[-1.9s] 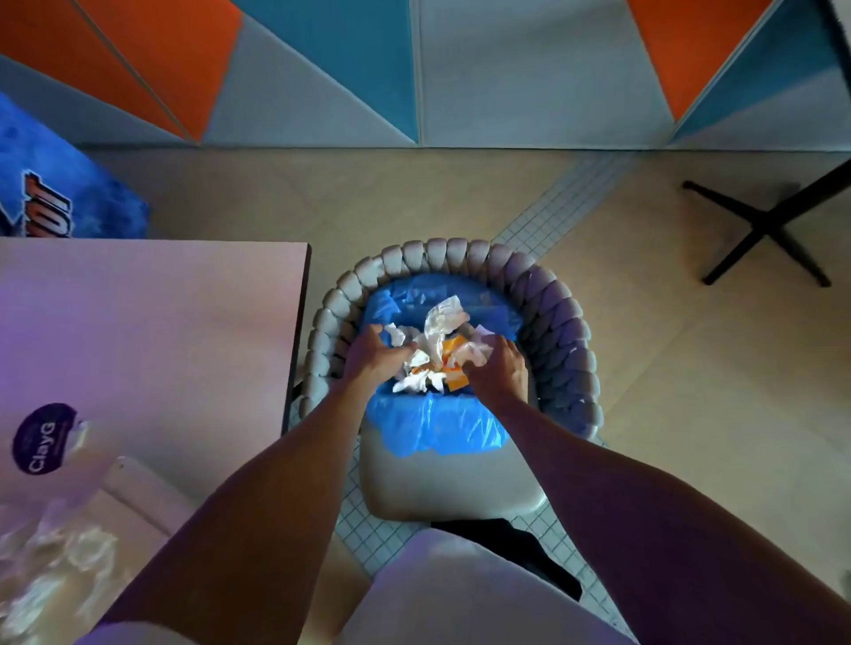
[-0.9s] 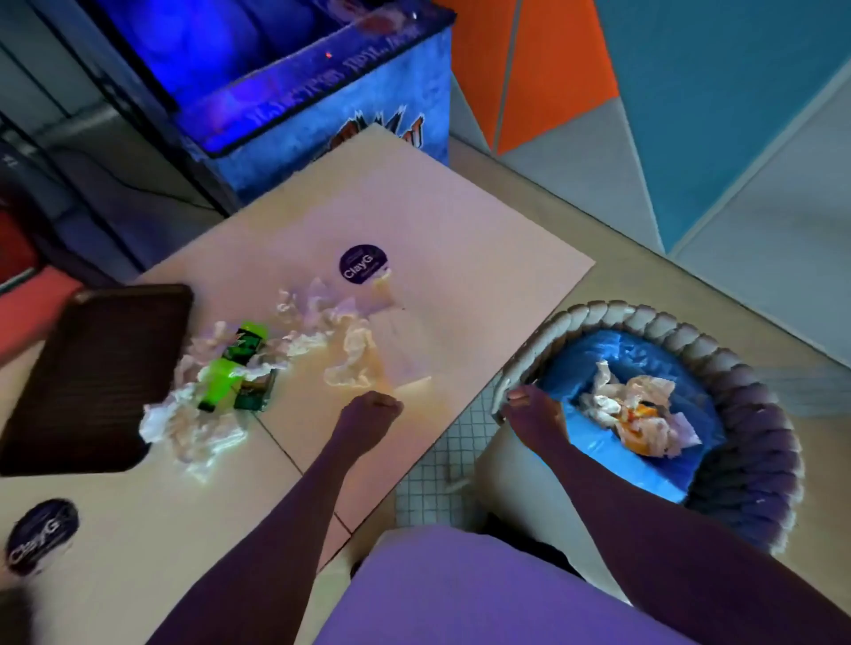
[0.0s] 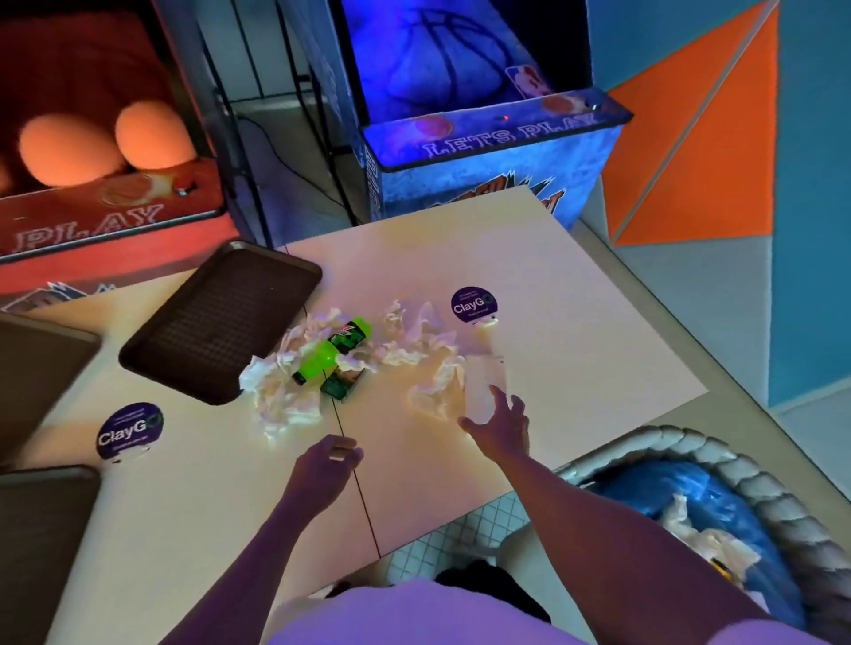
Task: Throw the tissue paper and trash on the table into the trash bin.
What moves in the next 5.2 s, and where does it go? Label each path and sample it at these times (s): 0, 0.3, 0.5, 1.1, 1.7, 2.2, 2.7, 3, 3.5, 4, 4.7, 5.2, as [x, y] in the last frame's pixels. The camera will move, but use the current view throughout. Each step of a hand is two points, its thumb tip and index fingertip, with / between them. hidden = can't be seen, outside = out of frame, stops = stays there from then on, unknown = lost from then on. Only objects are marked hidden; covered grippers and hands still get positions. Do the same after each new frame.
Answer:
small white box: [484, 386] [484, 386] [485, 384] [490, 401] [495, 421] [513, 430] [618, 487] [735, 583] [755, 625] [727, 604] stops
green soda bottle: [331, 351] [331, 351] [331, 351] [331, 351] [334, 352] [333, 321] [439, 332] [589, 407] [704, 521] [680, 520] [678, 507] [678, 507]
left hand: [360, 451]/[355, 447] [377, 463]/[372, 460] [378, 471]/[374, 469] [330, 396]/[328, 395] [308, 382]/[293, 378] [320, 316]/[304, 311] [455, 324]/[446, 314] [622, 399]/[612, 386] [764, 507]/[757, 496] [753, 523]/[739, 487] [660, 491]/[643, 468] [450, 445]/[436, 419]
right hand: [459, 419]/[493, 387] [463, 421]/[495, 380] [462, 424]/[493, 383] [455, 434]/[497, 399] [443, 445]/[498, 419] [461, 454]/[518, 433] [589, 519]/[642, 506] [714, 613]/[776, 617] outside [742, 618]/[787, 639] [699, 550]/[730, 550] [535, 483]/[561, 456]

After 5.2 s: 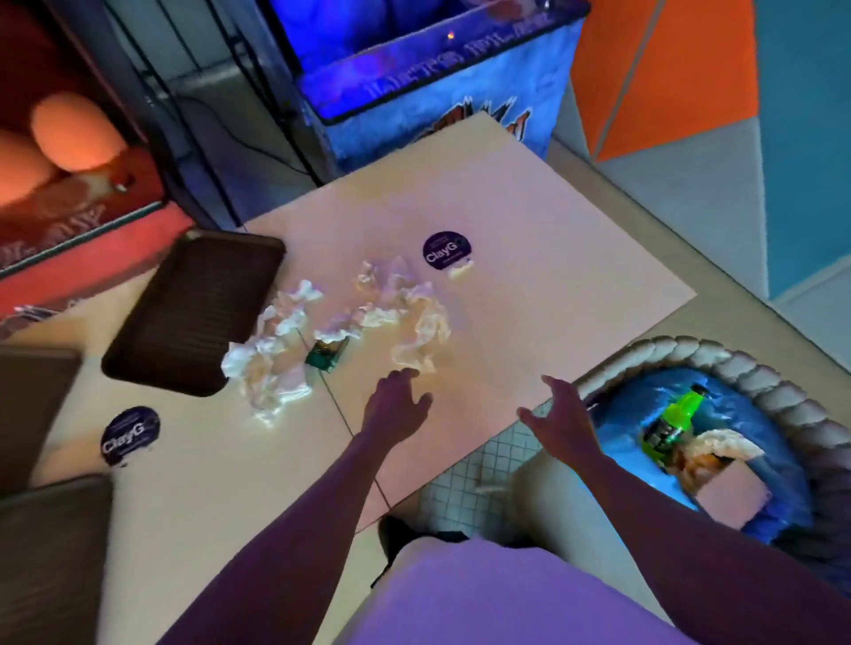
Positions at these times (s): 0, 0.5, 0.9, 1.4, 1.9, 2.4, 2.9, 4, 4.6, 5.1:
large crumpled white tissue: [277, 391] [277, 391] [277, 391] [282, 382] [268, 411] [286, 444] [283, 467] [199, 448] [302, 365] [510, 362]
crumpled white tissue: [423, 338] [423, 338] [423, 338] [423, 338] [423, 338] [410, 348] [409, 389] [333, 407] [451, 388] [610, 420]
left hand: [430, 395]/[415, 372] [280, 405]/[246, 368] [282, 392]/[236, 348] [285, 391]/[256, 354] [261, 408]/[249, 383] [280, 452]/[275, 439] [280, 473]/[271, 459] [179, 454]/[172, 449] [295, 375]/[293, 363] [507, 372]/[510, 360]
right hand: [520, 415]/[544, 385] [389, 391]/[409, 354] [394, 402]/[414, 370] [411, 413]/[428, 388] [408, 374]/[420, 348] [403, 356]/[405, 313] [418, 386]/[405, 379] [325, 416]/[313, 404] [441, 402]/[430, 385] [629, 441]/[631, 423]

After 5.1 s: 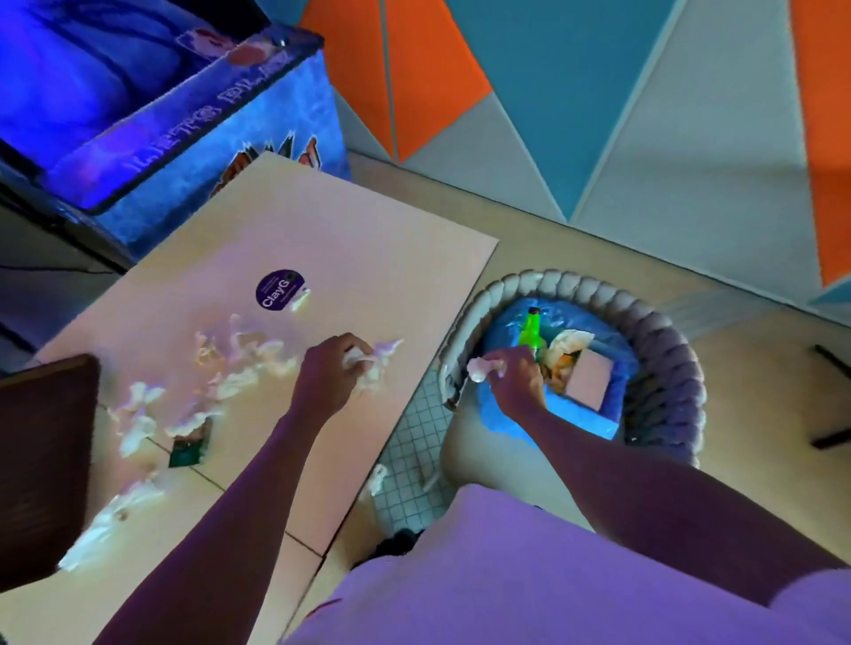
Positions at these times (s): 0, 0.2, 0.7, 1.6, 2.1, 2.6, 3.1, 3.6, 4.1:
large crumpled white tissue: [374, 360] [454, 350] [549, 345] [539, 361] stops
crumpled white tissue: [484, 368] [542, 367] [620, 381] [571, 350] [571, 350] [571, 350] hidden hidden hidden
long twisted white tissue: [110, 521] [110, 521] [110, 521] [110, 521] [110, 521] [110, 521] [110, 521] [127, 502] [151, 532]
left hand: [368, 370]/[366, 358] [457, 347]/[459, 337] [565, 333]/[566, 325] [540, 352]/[526, 338] [454, 368]/[441, 357] [273, 469]/[261, 457] [132, 545]/[112, 535] [109, 535]/[96, 496] [156, 540]/[147, 505]
right hand: [493, 377]/[489, 362] [560, 372]/[557, 359] [639, 367]/[640, 357] [589, 349]/[614, 327] [528, 354]/[532, 352] [402, 399]/[408, 391] [280, 459]/[281, 447] [306, 422]/[303, 412] [296, 377]/[293, 365]

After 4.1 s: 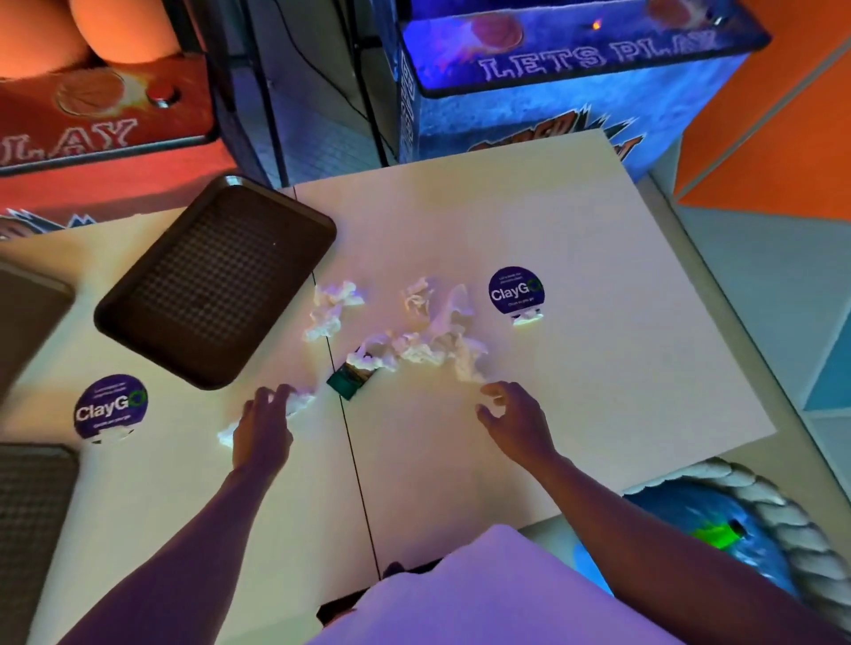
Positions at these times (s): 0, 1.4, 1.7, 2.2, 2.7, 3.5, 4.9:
long twisted white tissue: [273, 412] [293, 476] [334, 478] [476, 485] [666, 579] [735, 594] hidden
thin crumpled white tissue: [460, 334] [447, 415] [474, 488] [592, 557] outside outside hidden
left hand: [276, 436]/[289, 401] [287, 496]/[280, 476] [329, 498]/[324, 484] [476, 511]/[482, 498] [705, 599]/[704, 585] [716, 551]/[702, 528] [263, 504]/[266, 493]
right hand: [480, 410]/[484, 394] [445, 442]/[452, 427] [473, 515]/[480, 494] [589, 579]/[600, 566] outside outside [398, 491]/[403, 461]

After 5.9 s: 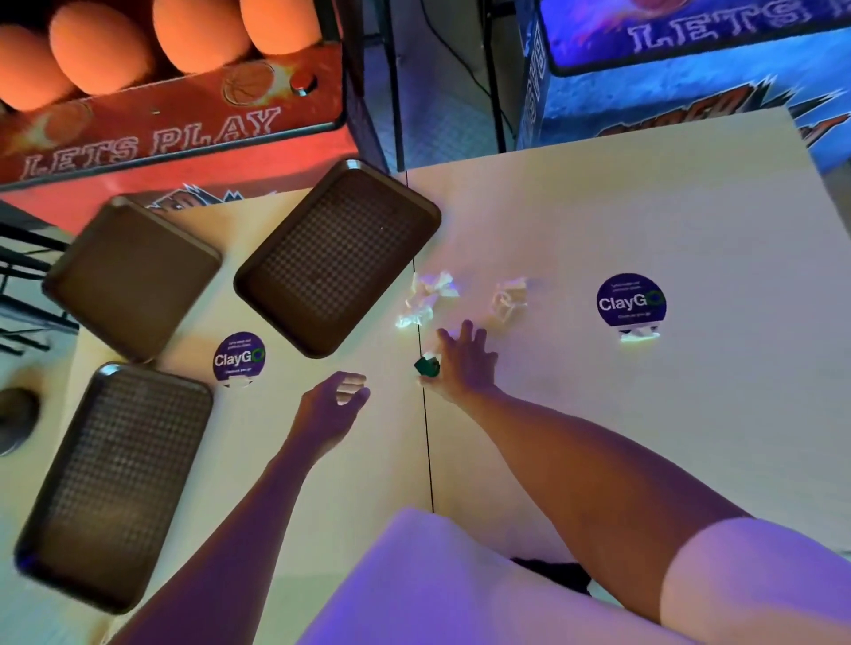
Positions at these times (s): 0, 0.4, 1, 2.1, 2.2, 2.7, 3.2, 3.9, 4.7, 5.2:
dark green packet with tissue: [428, 364] [451, 363] [512, 461] [543, 507] [563, 518] outside outside outside outside outside
crumpled white tissue: [427, 297] [427, 297] [427, 297] [447, 360] [466, 386] [697, 627] outside outside hidden hidden
left hand: [366, 389]/[364, 381] [370, 394]/[370, 387] [378, 417]/[381, 407] [438, 370]/[450, 360] [458, 399]/[471, 388] outside/[704, 624] outside outside [601, 553]/[599, 536] [414, 452]/[414, 429]
right hand: [419, 381]/[445, 341] [442, 381]/[462, 353] [482, 479]/[514, 453] [517, 526]/[558, 502] [535, 541]/[578, 519] outside outside outside outside [563, 539]/[599, 515]

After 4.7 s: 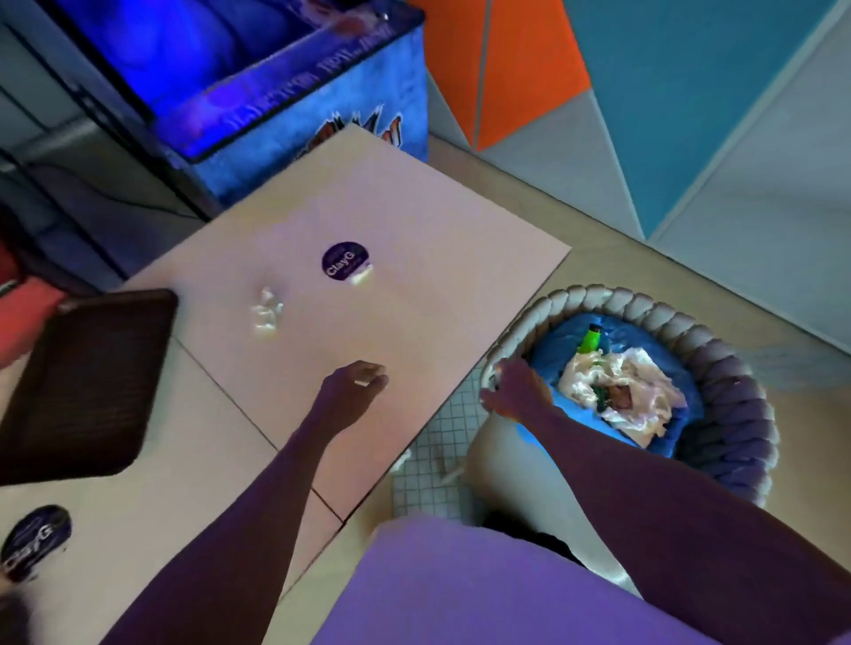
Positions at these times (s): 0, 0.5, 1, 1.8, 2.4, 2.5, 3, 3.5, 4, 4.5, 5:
small crumpled white tissue: [267, 310] [267, 310] [267, 310] [267, 310] [271, 302] [277, 302] [262, 370] [318, 362] [509, 366] [636, 354] [626, 361]
left hand: [386, 380]/[384, 376] [220, 424]/[216, 414] [234, 383]/[227, 374] [244, 321]/[236, 317] [266, 319]/[262, 291] [260, 324]/[266, 295] [244, 379]/[250, 366] [313, 372]/[313, 362] [502, 372]/[509, 362] [637, 357]/[632, 347] [585, 371]/[568, 359]
right hand: [481, 394]/[496, 378] [366, 395]/[381, 368] [348, 342]/[359, 321] [350, 296]/[350, 274] [352, 300]/[352, 273] [354, 301]/[354, 276] [332, 319]/[336, 287] [402, 360]/[420, 325] [576, 401]/[599, 378] [690, 443]/[706, 438] [665, 415]/[679, 397]

